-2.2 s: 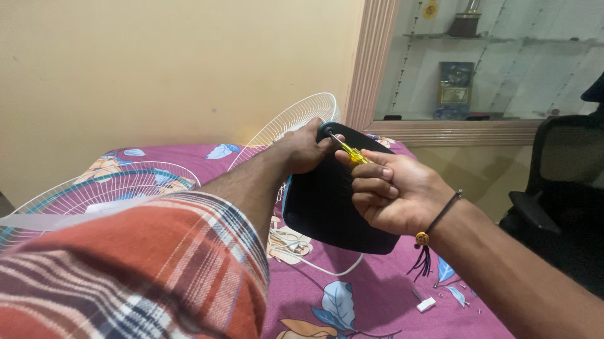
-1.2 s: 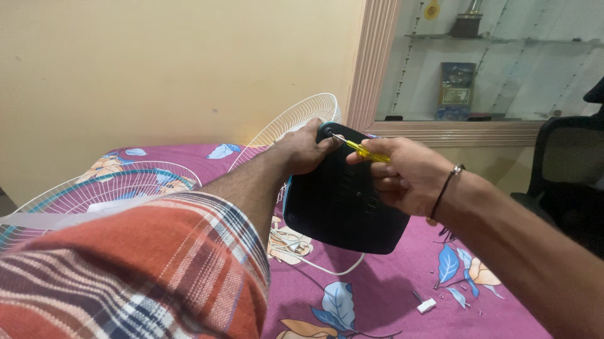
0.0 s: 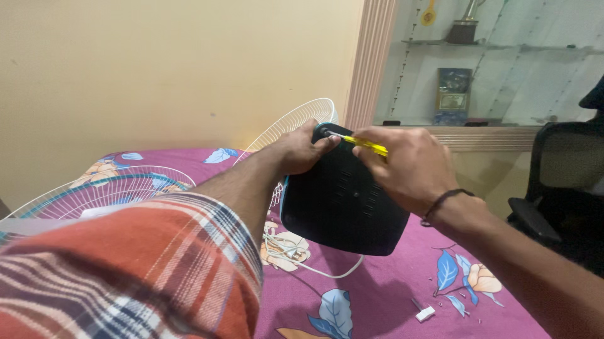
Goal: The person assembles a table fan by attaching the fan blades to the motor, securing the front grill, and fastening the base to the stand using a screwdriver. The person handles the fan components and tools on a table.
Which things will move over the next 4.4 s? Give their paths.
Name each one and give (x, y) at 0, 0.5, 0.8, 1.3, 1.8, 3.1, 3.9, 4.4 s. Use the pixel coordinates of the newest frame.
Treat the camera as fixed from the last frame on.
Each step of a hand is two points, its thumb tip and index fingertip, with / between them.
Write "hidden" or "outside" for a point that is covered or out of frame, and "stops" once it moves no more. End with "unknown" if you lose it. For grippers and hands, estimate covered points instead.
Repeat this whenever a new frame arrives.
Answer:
yellow screwdriver: (364, 144) (362, 160) (357, 160) (351, 155) (352, 155) (349, 160) (350, 142) (336, 140)
right hand: (359, 150)/(358, 136) (365, 147)/(345, 163) (358, 151)/(347, 165) (356, 148)/(340, 155) (359, 146)/(340, 157) (355, 153)/(341, 162) (352, 137)/(350, 149) (352, 156)/(350, 149)

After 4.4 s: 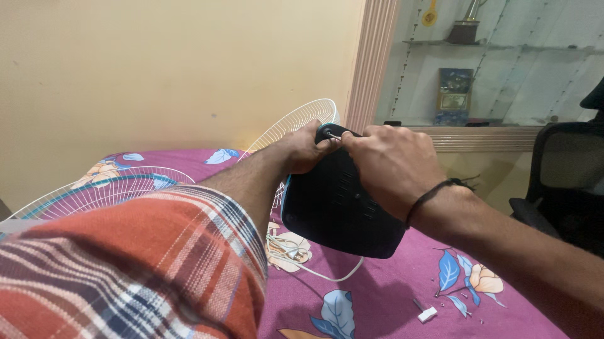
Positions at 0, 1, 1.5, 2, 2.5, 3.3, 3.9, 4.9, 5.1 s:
yellow screwdriver: (341, 139) (357, 151) (355, 152) (354, 152) (355, 150) (346, 135) (360, 152) (351, 153) (352, 153)
left hand: (340, 140)/(322, 132) (337, 140)/(320, 130) (336, 138)/(320, 131) (335, 138)/(320, 130) (336, 138)/(320, 131) (339, 164)/(325, 133) stops
right hand: (357, 155)/(354, 148) (362, 144)/(344, 149) (362, 144)/(342, 151) (362, 145)/(340, 150) (363, 144)/(341, 149) (355, 150)/(361, 148) (371, 147)/(348, 152) (361, 147)/(339, 154) (364, 146)/(341, 152)

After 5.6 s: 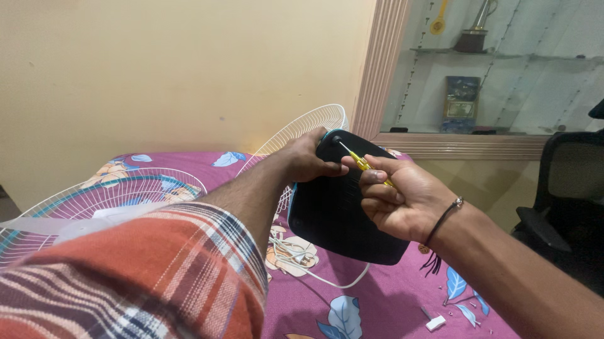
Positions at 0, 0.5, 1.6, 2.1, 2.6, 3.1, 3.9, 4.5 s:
table fan with black and teal base: (335, 199) (334, 200) (340, 198) (347, 230) (345, 250) (341, 239) (325, 209) (321, 211)
yellow screwdriver: (361, 164) (361, 158) (430, 197) (449, 302) (431, 338) outside stops
small black rubber foot with screw: (336, 139) (335, 141) (330, 149) (340, 193) (341, 210) (338, 196) (323, 163) (337, 162)
left hand: (346, 170)/(330, 141) (346, 173)/(332, 143) (342, 179)/(324, 153) (349, 223)/(330, 189) (350, 238)/(333, 205) (346, 226)/(328, 190) (335, 191)/(317, 163) (332, 200)/(316, 166)
right hand: (371, 156)/(349, 161) (366, 151)/(354, 162) (432, 204)/(429, 205) (445, 306)/(444, 297) outside/(430, 327) (420, 235)/(421, 232) (325, 171)/(332, 163) (334, 168)/(337, 163)

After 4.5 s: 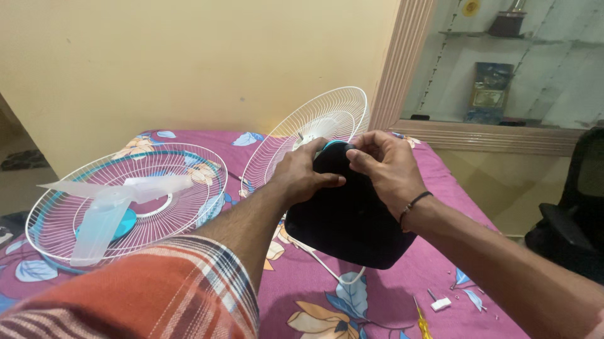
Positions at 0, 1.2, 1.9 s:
table fan with black and teal base: (333, 193) (339, 231) (367, 239)
small black rubber foot with screw: (350, 148) (392, 192) (413, 172)
left hand: (344, 183)/(331, 151) (335, 238)/(311, 214) (412, 175)/(413, 159)
right hand: (348, 153)/(350, 149) (393, 197)/(390, 192) (424, 168)/(418, 170)

